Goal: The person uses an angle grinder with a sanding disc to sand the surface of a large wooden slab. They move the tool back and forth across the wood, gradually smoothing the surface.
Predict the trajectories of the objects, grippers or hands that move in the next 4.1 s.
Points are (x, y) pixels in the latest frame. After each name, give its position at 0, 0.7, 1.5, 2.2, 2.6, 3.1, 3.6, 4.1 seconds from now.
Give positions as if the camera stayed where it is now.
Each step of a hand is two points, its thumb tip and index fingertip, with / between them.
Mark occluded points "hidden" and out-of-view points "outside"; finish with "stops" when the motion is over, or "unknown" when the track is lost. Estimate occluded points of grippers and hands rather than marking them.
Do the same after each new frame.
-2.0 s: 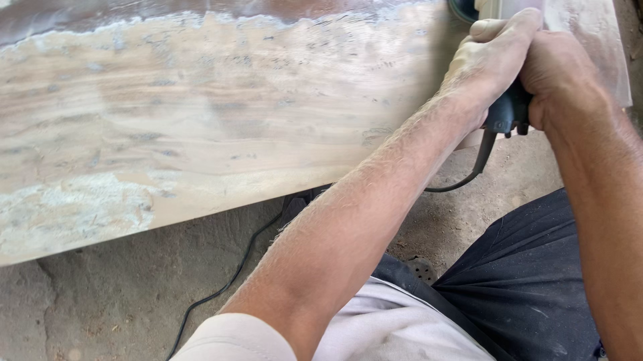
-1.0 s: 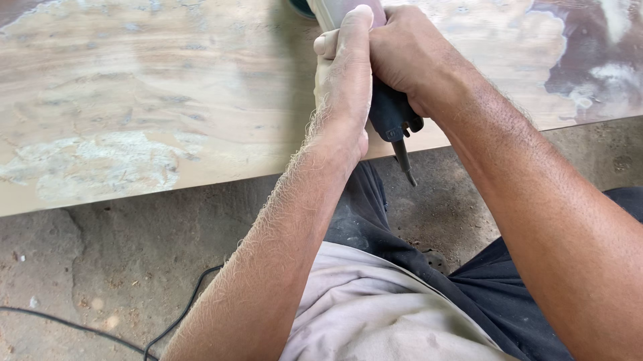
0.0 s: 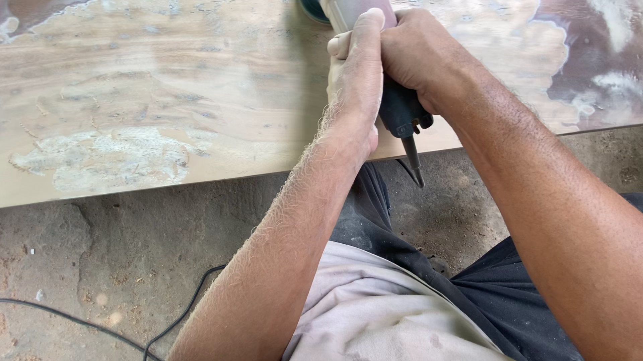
grey and black angle grinder: (382, 50) (537, 29) (334, 41) (500, 37) (428, 45) (376, 51) (476, 31) (426, 28)
black power cord: (213, 270) (284, 205) (151, 329) (280, 204) (272, 206) (205, 269) (275, 204) (205, 265)
left hand: (374, 20)/(368, 31) outside/(524, 18) (326, 9)/(325, 27) outside/(478, 19) (429, 5)/(447, 34) (369, 18)/(384, 40) outside/(477, 17) outside/(407, 13)
right hand: (342, 50)/(368, 45) outside/(504, 17) (290, 39)/(311, 42) (473, 12)/(470, 26) (409, 26)/(411, 42) (357, 45)/(369, 53) (449, 10)/(449, 29) (394, 15)/(400, 29)

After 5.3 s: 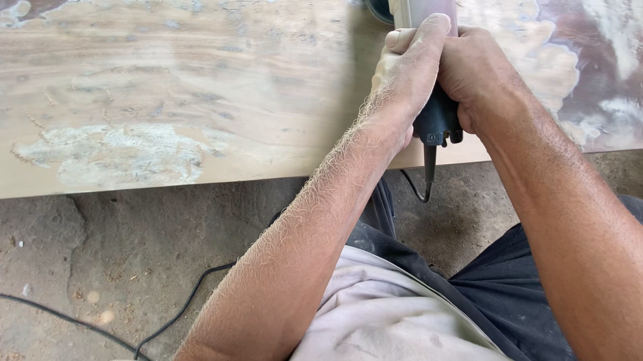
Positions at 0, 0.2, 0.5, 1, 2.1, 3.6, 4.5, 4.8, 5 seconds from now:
grey and black angle grinder: (432, 55) (409, 49) (339, 47) (467, 34) (346, 47) outside outside outside outside
black power cord: (219, 268) (212, 270) (151, 346) (220, 270) (195, 280) (335, 222) (504, 287) (515, 290) (517, 299)
left hand: (444, 23)/(426, 36) (415, 19)/(415, 34) (328, 19)/(327, 31) outside/(447, 22) (340, 16)/(346, 35) outside/(638, 105) outside outside outside/(614, 208)
right hand: (407, 45)/(416, 53) (383, 40)/(398, 49) (306, 46)/(329, 54) (445, 15)/(439, 28) (327, 40)/(328, 50) outside/(623, 110) outside outside outside/(622, 216)

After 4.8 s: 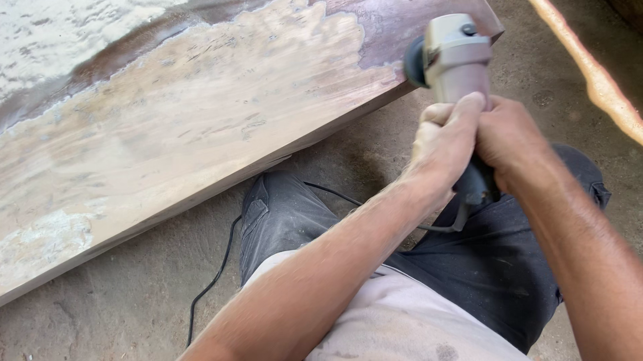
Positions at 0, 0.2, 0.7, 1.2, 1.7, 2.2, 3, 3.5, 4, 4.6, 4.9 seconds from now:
grey and black angle grinder: (466, 105) (417, 112) (468, 55) (477, 32) (511, 40) (535, 66) (481, 84) (421, 108) (468, 96) (484, 85) (462, 93)
black power cord: (238, 220) (227, 225) (330, 198) (296, 176) (243, 217) (225, 173) stops
left hand: (476, 99)/(468, 113) (425, 106)/(411, 119) (338, 192)/(334, 198) (298, 173)/(299, 177) (234, 221)/(225, 191) (522, 44)/(545, 98) (495, 81)/(500, 95) (425, 110)/(436, 125) (479, 97)/(495, 121) (497, 78)/(505, 97) (469, 92)/(479, 108)
right hand: (445, 112)/(453, 116) (398, 122)/(406, 123) (443, 45)/(457, 47) outside/(459, 7) (494, 29)/(492, 39) (507, 56)/(516, 71) (457, 90)/(466, 103) (402, 126)/(419, 131) (440, 105)/(450, 109) (452, 90)/(464, 98) (438, 103)/(454, 108)

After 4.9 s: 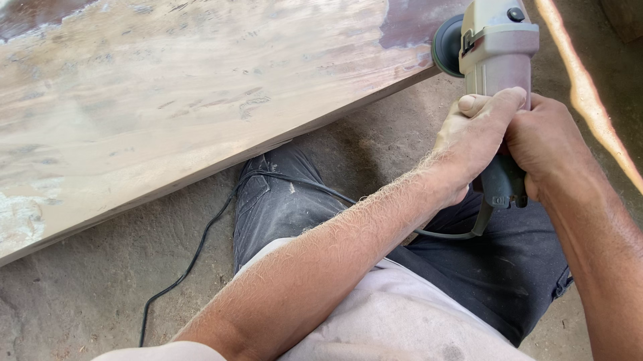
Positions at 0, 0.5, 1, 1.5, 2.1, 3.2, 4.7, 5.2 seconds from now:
grey and black angle grinder: (501, 96) (445, 102) (598, 58) (585, 67) (505, 70) (477, 52) (471, 61) (538, 69)
black power cord: (251, 173) (251, 173) (265, 171) (265, 171) (263, 170) (262, 155) (263, 152) (267, 157)
left hand: (518, 98)/(513, 114) (458, 102)/(467, 119) (629, 53)/(606, 68) (612, 63)/(595, 76) (525, 71)/(518, 94) (492, 51)/(471, 68) (487, 55)/(468, 76) (559, 64)/(522, 76)
right hand: (477, 104)/(485, 110) (425, 115)/(435, 115) (578, 54)/(580, 73) (570, 62)/(570, 83) (484, 79)/(485, 91) (466, 66)/(470, 73) (448, 71)/(450, 77) (510, 73)/(518, 87)

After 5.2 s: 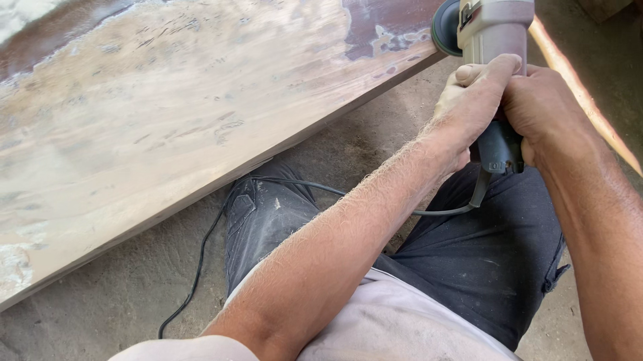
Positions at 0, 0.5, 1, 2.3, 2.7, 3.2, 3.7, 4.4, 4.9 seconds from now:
grey and black angle grinder: (498, 68) (453, 80) (433, 75) (481, 108) (450, 118) (464, 86) (379, 108) (441, 121) (418, 78)
left hand: (515, 63)/(487, 75) (464, 77)/(456, 91) (446, 71)/(440, 90) (496, 104)/(481, 115) (463, 112)/(459, 124) (479, 83)/(481, 100) (386, 113)/(381, 119) (455, 118)/(450, 127) (433, 79)/(443, 96)
right hand: (470, 76)/(482, 87) (430, 94)/(439, 98) (414, 92)/(419, 93) (458, 118)/(462, 122) (424, 131)/(434, 131) (440, 98)/(449, 104) (365, 128)/(378, 122) (414, 134)/(427, 135) (407, 97)/(413, 101)

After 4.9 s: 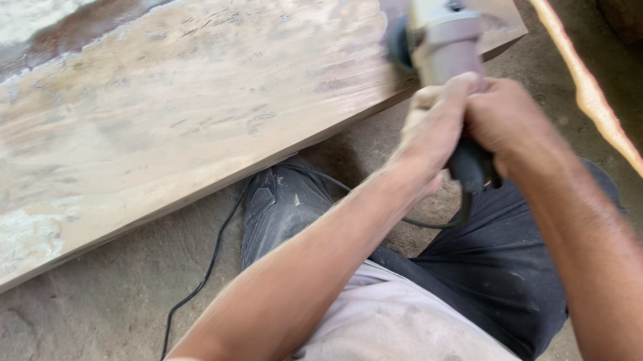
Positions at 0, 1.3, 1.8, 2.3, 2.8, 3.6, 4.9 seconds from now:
grey and black angle grinder: (456, 82) (392, 93) (466, 87) (452, 88) (432, 89) (525, 60) (547, 44)
black power cord: (265, 167) (249, 186) (254, 176) (258, 172) (262, 170) (273, 167) (285, 160)
left hand: (473, 83)/(478, 103) (396, 85)/(387, 94) (479, 82)/(465, 99) (467, 84)/(447, 98) (439, 90)/(425, 103) (548, 54)/(539, 71) (572, 36)/(560, 59)
right hand: (444, 99)/(448, 105) (372, 111)/(387, 109) (442, 98)/(451, 107) (427, 101)/(437, 105) (409, 107)/(425, 108) (499, 58)/(506, 72) (518, 44)/(529, 60)

